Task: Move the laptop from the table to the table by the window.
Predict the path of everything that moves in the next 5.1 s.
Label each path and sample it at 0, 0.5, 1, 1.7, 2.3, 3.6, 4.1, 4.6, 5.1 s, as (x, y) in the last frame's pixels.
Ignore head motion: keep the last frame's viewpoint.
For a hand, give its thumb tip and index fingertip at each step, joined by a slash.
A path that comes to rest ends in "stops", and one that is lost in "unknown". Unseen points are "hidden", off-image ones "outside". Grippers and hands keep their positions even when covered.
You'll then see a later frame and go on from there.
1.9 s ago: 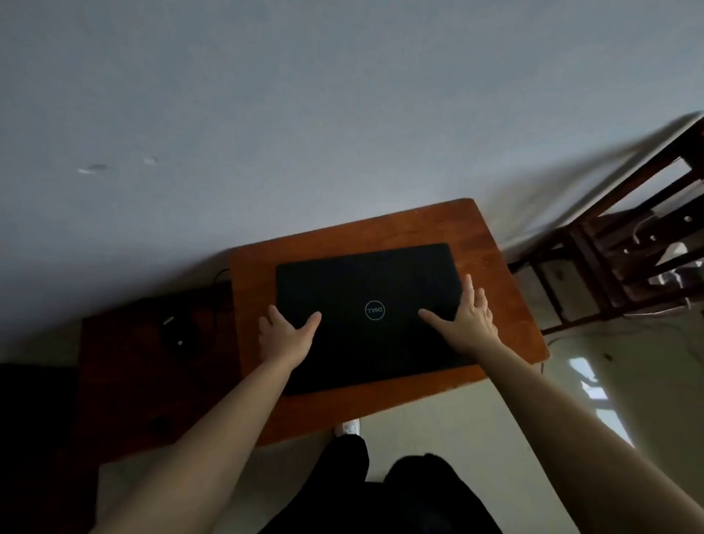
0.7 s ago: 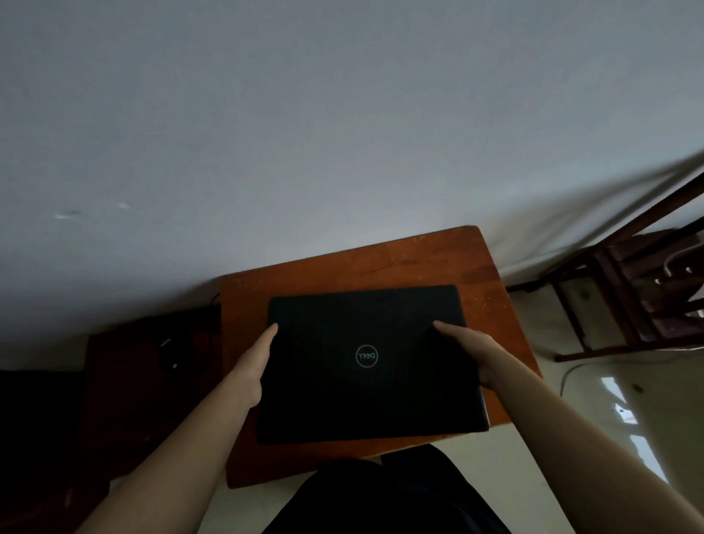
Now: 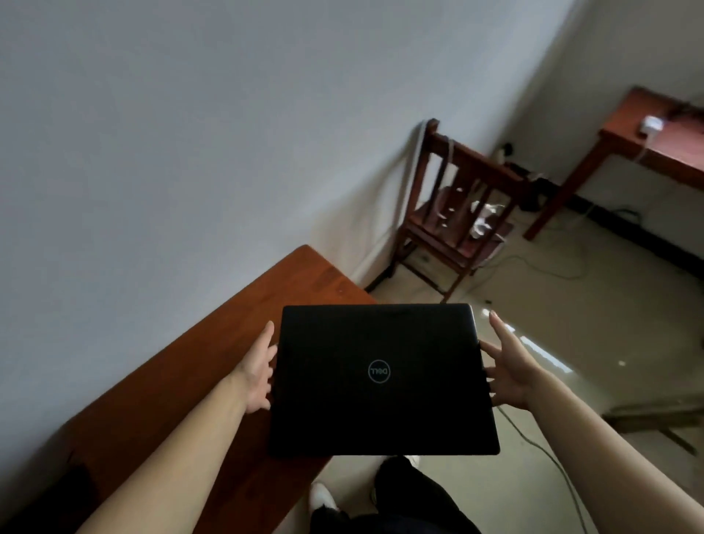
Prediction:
black Dell laptop: (381, 374) (577, 360) outside outside outside outside outside stops
left hand: (274, 320)/(281, 346) (492, 269)/(482, 295) (635, 228)/(634, 262) outside/(691, 179) outside outside outside outside outside
right hand: (490, 313)/(469, 338) outside/(685, 371) outside outside outside outside outside outside outside

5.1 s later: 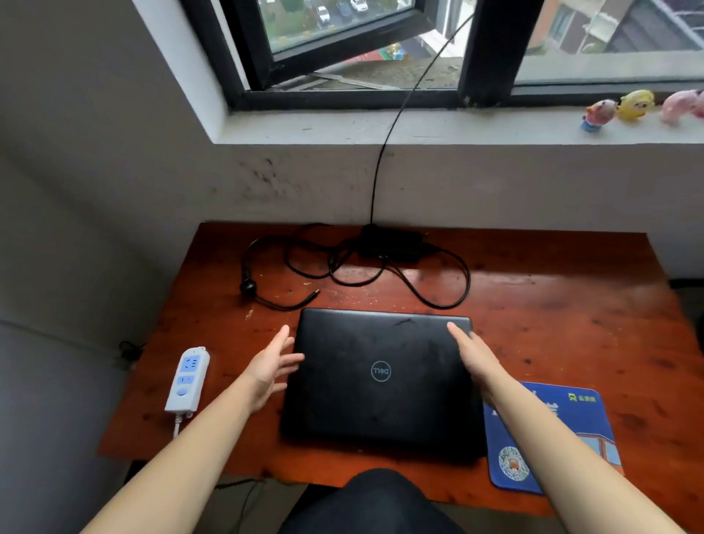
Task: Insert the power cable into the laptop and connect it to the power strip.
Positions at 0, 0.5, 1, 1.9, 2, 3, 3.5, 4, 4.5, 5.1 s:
black charging cable with barrel connector: (311, 297) (311, 297) (311, 300) (295, 325) stops
black power cord with three-pin plug: (249, 287) (249, 287) (249, 287) (249, 287) (249, 287) (249, 287) (240, 284) (243, 307) (225, 304) (231, 330)
white and blue power strip: (188, 381) (188, 381) (188, 381) (188, 381) (188, 381) (188, 381) (188, 381) (188, 381) (194, 371) (216, 369)
left hand: (290, 329)/(296, 340) (281, 328)/(272, 314) (302, 302)/(307, 298) (283, 325)/(285, 322) (283, 324)/(286, 321) (291, 317)/(293, 315) (250, 286)/(233, 277) (240, 311)/(240, 306) (212, 370)/(171, 355) (216, 388)/(195, 371)
right hand: (446, 321)/(459, 331) (348, 355)/(373, 323) (289, 367)/(354, 324) (292, 365)/(351, 332) (293, 365)/(351, 331) (297, 362)/(351, 330) (297, 361)/(350, 330) (296, 362)/(350, 332) (246, 321)/(232, 285) (233, 332)/(247, 349)

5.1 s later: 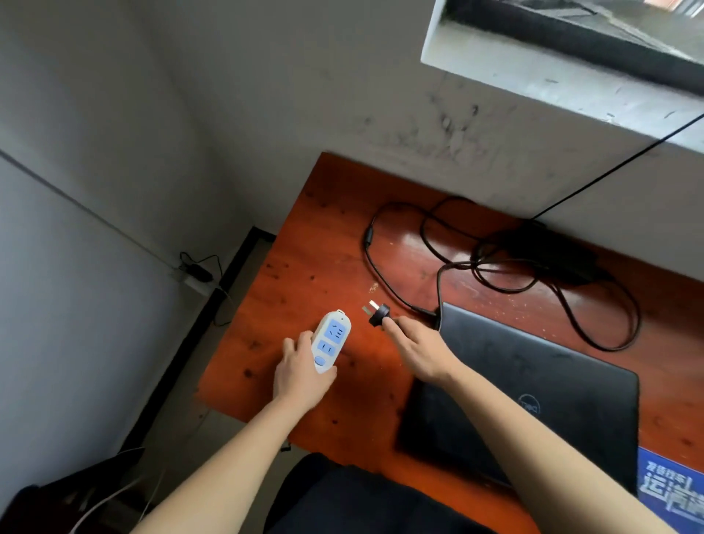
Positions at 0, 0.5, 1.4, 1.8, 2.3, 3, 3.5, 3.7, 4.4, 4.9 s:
black power cord with three-pin plug: (380, 315) (392, 340) (379, 357) (385, 370) (389, 381) (421, 377) (411, 349) (407, 341) (423, 349) (421, 326)
white and blue power strip: (329, 341) (344, 333) (341, 340) (341, 347) (346, 354) (382, 351) (378, 332) (376, 322) (375, 325) (375, 308)
left hand: (335, 367)/(311, 339) (355, 360)/(326, 335) (351, 374)/(323, 350) (358, 382)/(326, 362) (359, 401)/(334, 378) (378, 405)/(374, 389) (383, 383)/(374, 361) (369, 383)/(370, 358) (406, 411)/(399, 375) (409, 390)/(397, 344)
right hand: (384, 319)/(391, 340) (396, 352)/(397, 339) (383, 376)/(391, 363) (393, 389)/(396, 371) (399, 397)/(404, 381) (445, 379)/(449, 389) (427, 388)/(447, 393) (425, 375)/(447, 379) (434, 361)/(443, 361) (433, 339)/(443, 335)

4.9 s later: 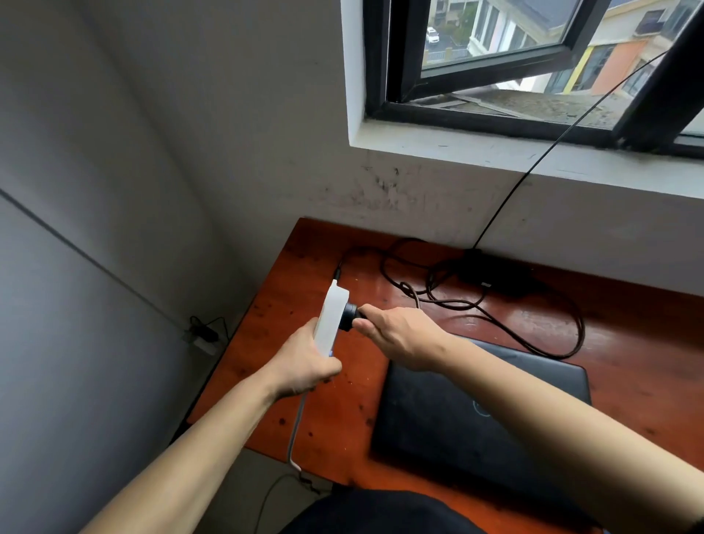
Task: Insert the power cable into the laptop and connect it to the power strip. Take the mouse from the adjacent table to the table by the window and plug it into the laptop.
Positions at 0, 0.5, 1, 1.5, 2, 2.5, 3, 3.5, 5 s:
black power cord with three-pin plug: (350, 317) (317, 324) (330, 337) (330, 338) hidden hidden hidden hidden hidden
white and blue power strip: (330, 319) (301, 327) (315, 338) (312, 354) stops
left hand: (341, 364)/(336, 335) (312, 351)/(293, 339) (319, 354)/(305, 339) (313, 341)/(295, 318) outside unknown
right hand: (355, 322)/(370, 324) (386, 359)/(386, 316) (391, 382)/(402, 344) (417, 360)/(423, 332) (286, 447)/(280, 371) unknown

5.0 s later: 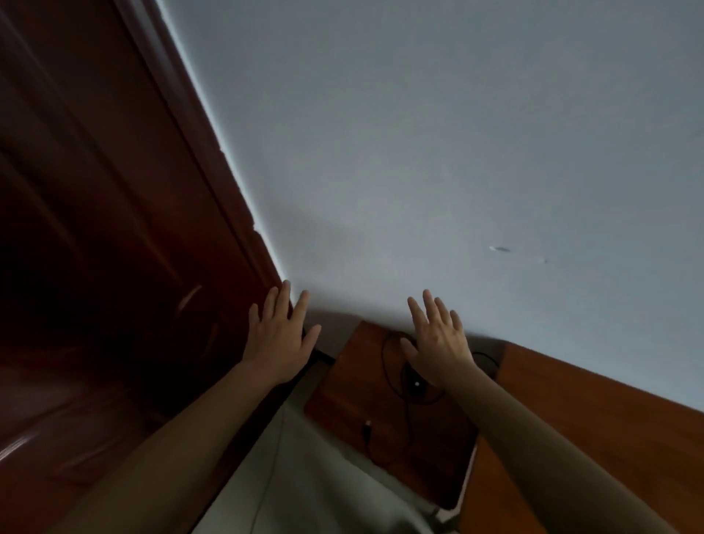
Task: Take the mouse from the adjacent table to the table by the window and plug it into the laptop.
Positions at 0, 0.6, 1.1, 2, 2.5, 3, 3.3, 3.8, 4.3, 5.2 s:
black wired mouse: (415, 381) (415, 381) (415, 381) (419, 398) (476, 388) outside hidden hidden hidden hidden
left hand: (316, 325)/(302, 290) (368, 340)/(375, 310) (370, 409)/(359, 388) (346, 376)/(345, 375) (385, 290)/(388, 281) (703, 336)/(664, 328) unknown
right hand: (401, 336)/(414, 295) (419, 387)/(450, 363) (409, 414)/(437, 400) (397, 384)/(427, 388) (452, 363)/(470, 367) outside unknown

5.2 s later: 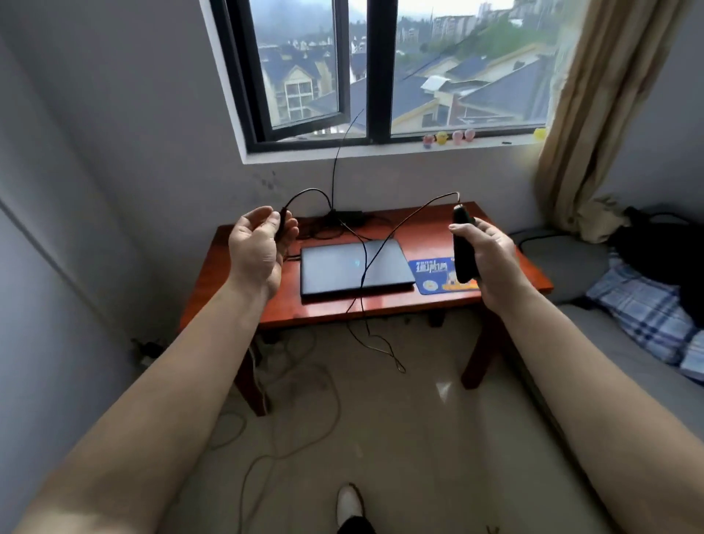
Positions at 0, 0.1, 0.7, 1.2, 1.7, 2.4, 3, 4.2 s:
black wired mouse: (464, 243) (458, 206) (460, 124) (454, 137) (443, 256) (446, 268) stops
left hand: (278, 219)/(271, 213) (291, 190)/(288, 182) (364, 124)/(368, 115) (390, 144)/(389, 137) (381, 257)/(381, 256) (363, 242)/(360, 243) (305, 245)/(302, 245) (284, 260)/(283, 258)
right hand: (451, 227)/(454, 225) (445, 191)/(448, 190) (453, 115)/(458, 114) (445, 132)/(455, 130) (431, 253)/(448, 251) (404, 246)/(411, 240) (359, 243)/(361, 242) (301, 179)/(300, 176)

